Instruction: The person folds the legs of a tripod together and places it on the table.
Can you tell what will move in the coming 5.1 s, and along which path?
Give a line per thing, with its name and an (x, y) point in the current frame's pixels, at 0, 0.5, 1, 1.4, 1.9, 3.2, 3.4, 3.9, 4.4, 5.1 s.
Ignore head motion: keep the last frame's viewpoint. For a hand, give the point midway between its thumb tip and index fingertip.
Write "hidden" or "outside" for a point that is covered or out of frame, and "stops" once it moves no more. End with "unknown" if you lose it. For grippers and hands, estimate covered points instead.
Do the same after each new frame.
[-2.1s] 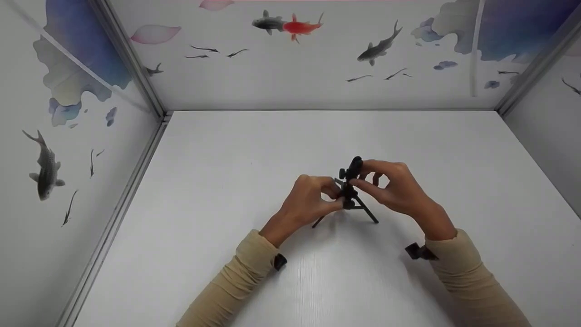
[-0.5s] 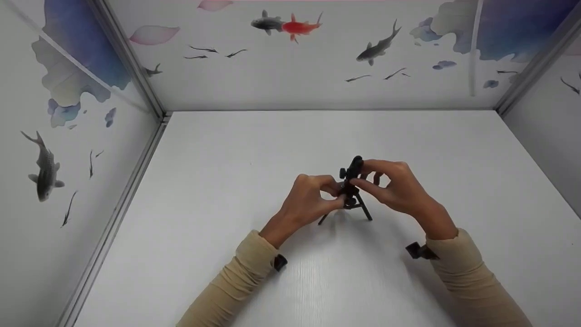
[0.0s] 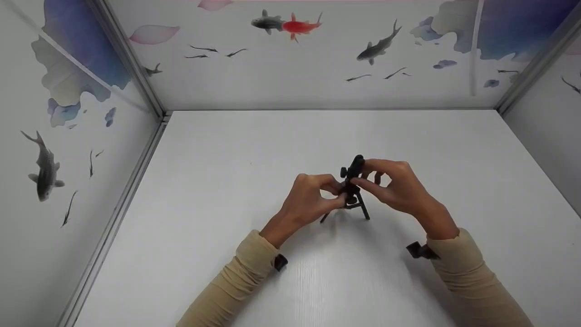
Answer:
left hand: (347, 194) (347, 193) (347, 193) (348, 192) (349, 191) (346, 197) (343, 203) stops
right hand: (357, 180) (357, 180) (358, 180) (358, 181) (357, 180) (358, 179) (368, 180) (355, 208) stops

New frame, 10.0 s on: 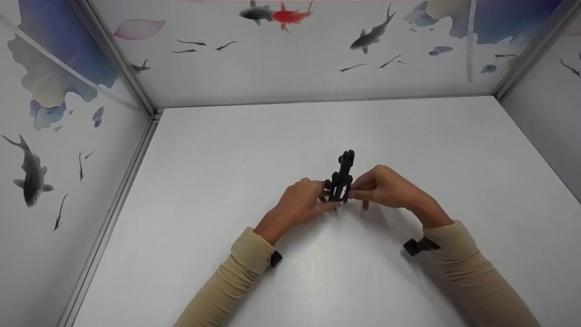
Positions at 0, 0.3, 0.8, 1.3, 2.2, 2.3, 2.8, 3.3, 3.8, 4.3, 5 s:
left hand: (342, 202) (342, 203) (342, 204) (344, 202) (344, 204) (345, 204) (342, 204) (343, 195) (346, 164) (352, 163) (346, 163)
right hand: (353, 198) (351, 199) (351, 198) (350, 199) (349, 199) (350, 199) (360, 176) (363, 170) (355, 193) (350, 204) (347, 204)

